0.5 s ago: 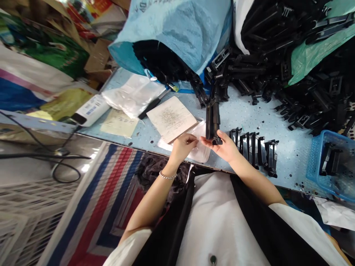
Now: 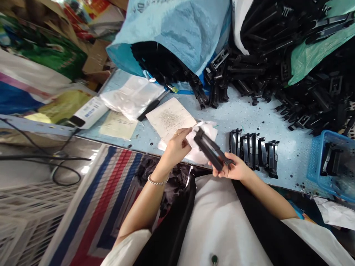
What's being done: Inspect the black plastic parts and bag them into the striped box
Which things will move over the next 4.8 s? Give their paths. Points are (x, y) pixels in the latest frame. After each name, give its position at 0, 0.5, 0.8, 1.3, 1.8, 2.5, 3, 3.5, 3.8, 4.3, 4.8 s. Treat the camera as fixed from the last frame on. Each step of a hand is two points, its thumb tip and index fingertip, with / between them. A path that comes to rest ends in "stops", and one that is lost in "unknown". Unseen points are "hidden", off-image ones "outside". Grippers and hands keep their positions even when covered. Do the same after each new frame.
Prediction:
black plastic clamp: (211, 149) (198, 145) (153, 192) hidden hidden hidden hidden hidden hidden hidden hidden
black plastic clamp: (235, 143) (235, 143) (235, 143) (227, 142) (204, 126) (202, 144) (151, 172) hidden hidden hidden hidden
black plastic clamp: (247, 149) (247, 149) (247, 149) (247, 149) (247, 149) (247, 149) (247, 149) (228, 130) (209, 124) (212, 156) (222, 147)
small clear plastic bag: (197, 138) (196, 140) (158, 190) hidden hidden hidden hidden hidden hidden hidden hidden
small clear plastic bag: hidden hidden hidden (197, 143) (197, 148) (200, 141) (154, 173) hidden hidden hidden hidden
left hand: (187, 145)/(194, 130) (205, 173)/(216, 159) (159, 190)/(163, 181) (201, 146)/(201, 147) (189, 146)/(194, 147) (206, 169)/(217, 156) (162, 169)/(164, 166) (199, 142)/(198, 145) (192, 144)/(196, 143) (194, 151)/(202, 137) (192, 155)/(201, 147)
right hand: (221, 151)/(212, 160) (204, 172)/(201, 161) (232, 140)/(221, 141) (240, 133)/(231, 129) (207, 140)/(206, 141) (206, 160)/(207, 163) (246, 143)/(236, 142) (229, 141)/(225, 139) (207, 134)/(209, 137) (218, 163)/(216, 170) (223, 155)/(217, 162)

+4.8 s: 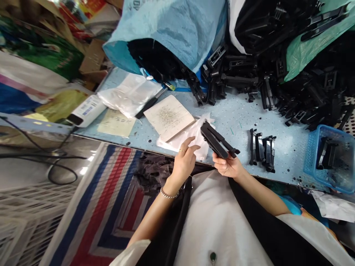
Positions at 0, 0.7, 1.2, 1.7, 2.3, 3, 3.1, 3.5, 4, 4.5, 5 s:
black plastic clamp: (219, 141) (224, 159) (257, 140) (270, 140) (247, 144) (161, 184) (158, 184) hidden hidden hidden hidden
black plastic clamp: (256, 148) (256, 148) (256, 148) (256, 148) (256, 148) (256, 148) (256, 148) (252, 144) (231, 139) (210, 149) (188, 182)
small clear plastic bag: (202, 135) (207, 133) (233, 138) (239, 134) (238, 117) (164, 184) (160, 182) hidden hidden hidden hidden
small clear plastic bag: hidden hidden hidden hidden hidden hidden hidden (196, 139) (199, 139) (201, 133) (189, 173)
left hand: (190, 151)/(199, 142) (188, 142)/(186, 125) (216, 148)/(222, 130) (220, 149)/(229, 132) (225, 148)/(232, 133) (161, 183)/(165, 180) (164, 177)/(163, 178) (190, 156)/(192, 160) (194, 137)/(194, 138) (193, 147)/(200, 134) (187, 186)/(193, 170)
right hand: (220, 150)/(214, 157) (235, 164)/(228, 176) (253, 155)/(249, 154) (263, 161)/(253, 159) (247, 153)/(237, 156) (262, 143)/(253, 135) (261, 141)/(252, 133) (254, 150)/(258, 146) (231, 148)/(229, 151) (212, 154)/(209, 156) (234, 159)/(226, 152)

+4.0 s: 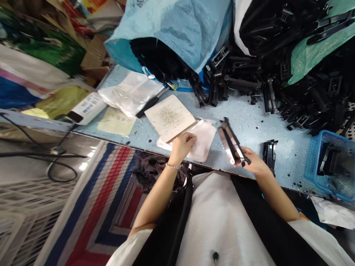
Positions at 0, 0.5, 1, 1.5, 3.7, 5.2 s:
black plastic clamp: (232, 143) (210, 151) (187, 186) hidden hidden hidden
black plastic clamp: (270, 155) (270, 155) (270, 155) (261, 158) hidden hidden
black plastic clamp: (270, 95) (270, 95) (270, 95) (270, 95) (272, 97) (225, 134)
small clear plastic bag: (200, 140) (201, 135) (189, 177) hidden hidden hidden
left hand: (194, 139)/(194, 139) (193, 149)/(201, 137) (187, 189)/(193, 173) (193, 164)/(190, 170) unknown
right hand: (232, 152)/(229, 154) (212, 157)/(209, 159) (234, 163)/(227, 155) (270, 151)/(263, 147) (273, 104)/(269, 106) (229, 150)/(232, 154)

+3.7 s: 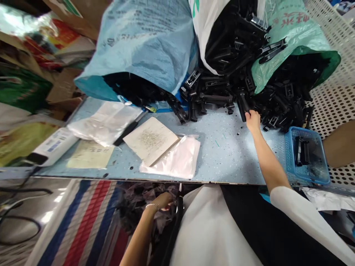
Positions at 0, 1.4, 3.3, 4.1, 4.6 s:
black plastic clamp: (243, 106) (209, 144) (239, 156) stops
black plastic clamp: (216, 99) (216, 99) (203, 137) (213, 147) (213, 147)
right hand: (246, 111)/(244, 113) (214, 160)/(218, 163) (217, 162)/(213, 162) (216, 178)/(221, 168) (215, 180)/(224, 172)

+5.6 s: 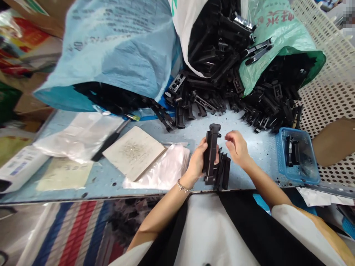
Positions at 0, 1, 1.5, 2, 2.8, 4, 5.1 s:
black plastic clamp: (211, 153) (203, 162) (216, 164) (229, 167) stops
black plastic clamp: hidden hidden (201, 152) (192, 156) hidden (218, 170) (218, 170)
black plastic clamp: hidden hidden hidden hidden (201, 151) (200, 166) (202, 171)
black plastic clamp: hidden hidden hidden hidden (199, 104) (199, 104) (196, 148)
left hand: (208, 142)/(214, 142) (209, 155)/(209, 153) (202, 148)/(204, 149) (189, 151)/(192, 147) (197, 144)/(203, 134) (194, 153)/(195, 150) (199, 142)/(201, 145)
right hand: (225, 144)/(223, 144) (212, 152)/(217, 150) (205, 172)/(212, 173) (198, 167)/(204, 175) (212, 143)/(205, 157) (204, 122)/(204, 116) (207, 153)/(207, 148)

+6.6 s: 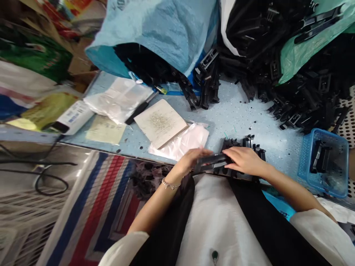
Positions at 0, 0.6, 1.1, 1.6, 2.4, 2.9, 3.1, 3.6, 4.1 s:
black plastic clamp: (223, 153) (223, 153) (223, 153) (223, 153) (223, 153) (223, 153) (223, 156) (218, 152) (210, 149)
black plastic clamp: (212, 162) (211, 144) (201, 155) (205, 151) (195, 153) (164, 197) hidden hidden hidden
small clear plastic bag: hidden (189, 146) (188, 146) (188, 146) (188, 140) (170, 186) hidden hidden hidden
left hand: (207, 148)/(210, 156) (188, 143)/(186, 144) (186, 145)/(177, 142) (176, 144)/(181, 142) (176, 153)/(183, 138) (168, 198)/(176, 186) (156, 182)/(156, 182) (193, 145)/(192, 147) (191, 146)/(184, 144)
right hand: (225, 164)/(222, 154) (218, 149)/(209, 161) (210, 153)/(202, 169) (211, 152)/(201, 169) (200, 152)/(192, 167) (209, 174)/(209, 169) (222, 161)/(230, 161) (224, 158)/(227, 159) (210, 155)/(207, 162)

